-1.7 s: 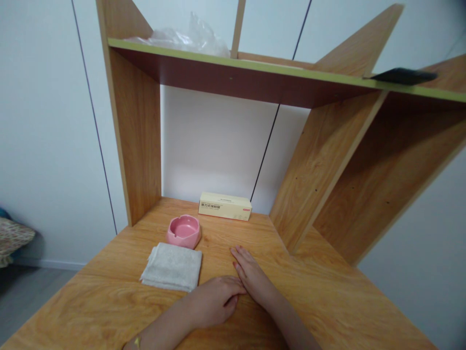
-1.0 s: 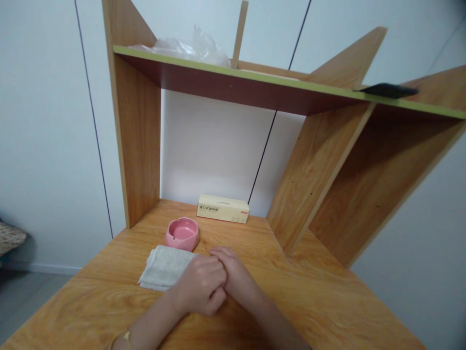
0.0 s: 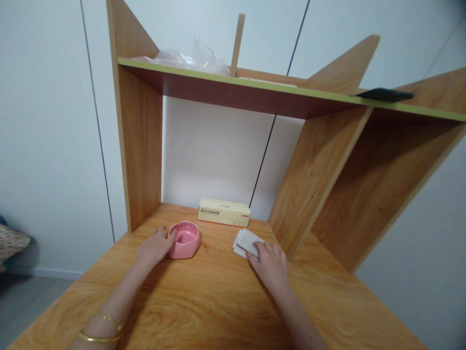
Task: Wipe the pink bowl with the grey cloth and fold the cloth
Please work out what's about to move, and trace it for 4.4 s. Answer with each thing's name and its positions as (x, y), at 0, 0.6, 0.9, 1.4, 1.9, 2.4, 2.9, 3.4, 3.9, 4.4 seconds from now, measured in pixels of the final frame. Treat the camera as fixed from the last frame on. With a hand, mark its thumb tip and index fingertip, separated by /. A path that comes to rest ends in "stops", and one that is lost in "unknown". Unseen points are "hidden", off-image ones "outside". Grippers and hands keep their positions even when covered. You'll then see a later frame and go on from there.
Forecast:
pink bowl: (184, 239) (200, 243) (207, 245) (213, 261) (225, 263) (228, 271) (227, 270) (226, 262) (231, 253) (230, 256)
grey cloth: (248, 244) (247, 243) (249, 246) (230, 246) (235, 254) (237, 249) (239, 256) (241, 264) (244, 266) (243, 270)
right hand: (254, 253)/(256, 247) (264, 243)/(262, 246) (267, 243)/(266, 244) (235, 260)/(233, 256) (236, 257)/(245, 236) (240, 254)/(243, 232) unknown

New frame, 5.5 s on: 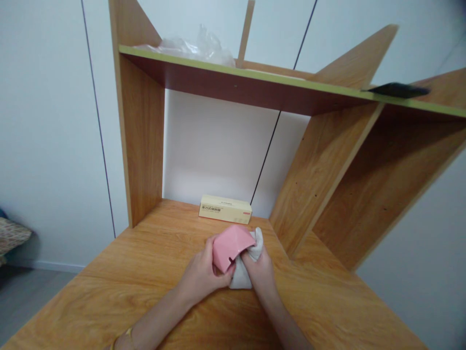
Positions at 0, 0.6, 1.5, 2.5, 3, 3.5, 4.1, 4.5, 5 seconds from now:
pink bowl: (232, 249) (232, 258) (233, 257) (231, 250) (231, 256) (235, 247) (224, 258) (216, 235) (227, 241)
grey cloth: (245, 265) (248, 266) (246, 267) (242, 267) (246, 267) (245, 265) (246, 253) (240, 262) (205, 272)
left hand: (232, 270)/(224, 239) (233, 276)/(226, 250) (230, 275)/(226, 238) (227, 264)/(222, 230) (229, 275)/(228, 237) (231, 265)/(221, 231) (220, 257)/(220, 244) (207, 237)/(209, 241) (223, 244)/(214, 235)
right hand: (243, 248)/(251, 230) (244, 257)/(248, 234) (248, 256)/(248, 236) (244, 253)/(239, 248) (245, 255)/(246, 246) (246, 250)/(242, 247) (246, 247)/(249, 237) (251, 252)/(246, 251) (247, 243)/(239, 236)

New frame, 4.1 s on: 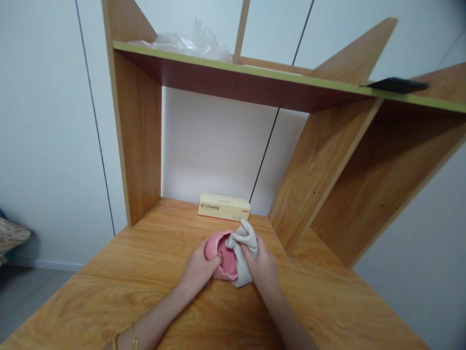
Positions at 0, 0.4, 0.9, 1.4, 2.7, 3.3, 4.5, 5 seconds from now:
pink bowl: (222, 256) (214, 233) (226, 239) (240, 242) (255, 245) stops
grey cloth: (244, 251) (238, 259) (202, 269) (202, 269) (209, 270) (229, 285) (218, 319) (220, 325)
left hand: (218, 255)/(219, 242) (206, 235)/(207, 239) (221, 242)/(213, 233) (225, 249)/(217, 236) (195, 248)/(196, 246) (190, 263)/(191, 255) (184, 275)/(201, 264) (180, 277)/(188, 274)
right hand: (244, 245)/(248, 235) (250, 250)/(244, 248) (246, 240)/(238, 234) (251, 242)/(248, 237) (222, 268)/(221, 261) (277, 318)/(279, 325) (280, 349)/(270, 314) (275, 300)/(271, 280)

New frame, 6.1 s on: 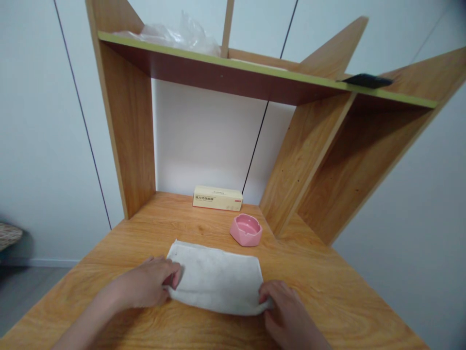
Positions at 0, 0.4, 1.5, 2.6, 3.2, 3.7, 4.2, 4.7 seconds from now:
grey cloth: (216, 279) (218, 278) (204, 277) (255, 258) stops
left hand: (157, 298)/(172, 293) (174, 261)/(187, 249) unknown
right hand: (276, 319)/(261, 308) (264, 272)/(261, 266) (212, 251)/(212, 237) (271, 255)/(274, 245) (194, 274)/(191, 247) (197, 274)/(193, 252) stops

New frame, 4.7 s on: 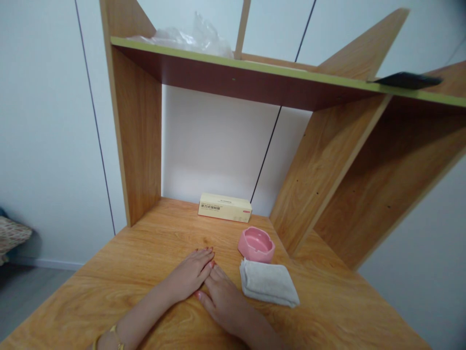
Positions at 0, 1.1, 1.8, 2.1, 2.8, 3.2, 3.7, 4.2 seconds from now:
pink bowl: (256, 245) (256, 245) (256, 245) (256, 245) (256, 245) (255, 245) (218, 240) (180, 233)
left hand: (214, 265)/(216, 255) (214, 266)/(217, 256) (213, 266)/(216, 256) (213, 266)/(216, 256) (213, 264)/(217, 257) (228, 276)/(221, 284) (238, 321)/(226, 327) (231, 323)/(230, 330)
right hand: (200, 298)/(196, 269) (200, 297)/(195, 269) (200, 298)/(195, 269) (199, 298)/(195, 268) (200, 297)/(195, 269) (268, 237)/(270, 234) (232, 238)/(228, 248) (193, 228)/(194, 225)

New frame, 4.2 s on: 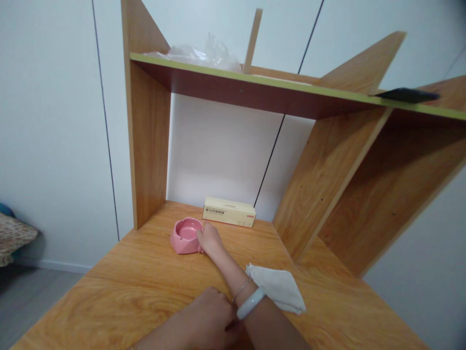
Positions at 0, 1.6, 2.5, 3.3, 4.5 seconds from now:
right hand: (199, 232)/(200, 229) (210, 262)/(209, 254) (225, 277)/(227, 259) stops

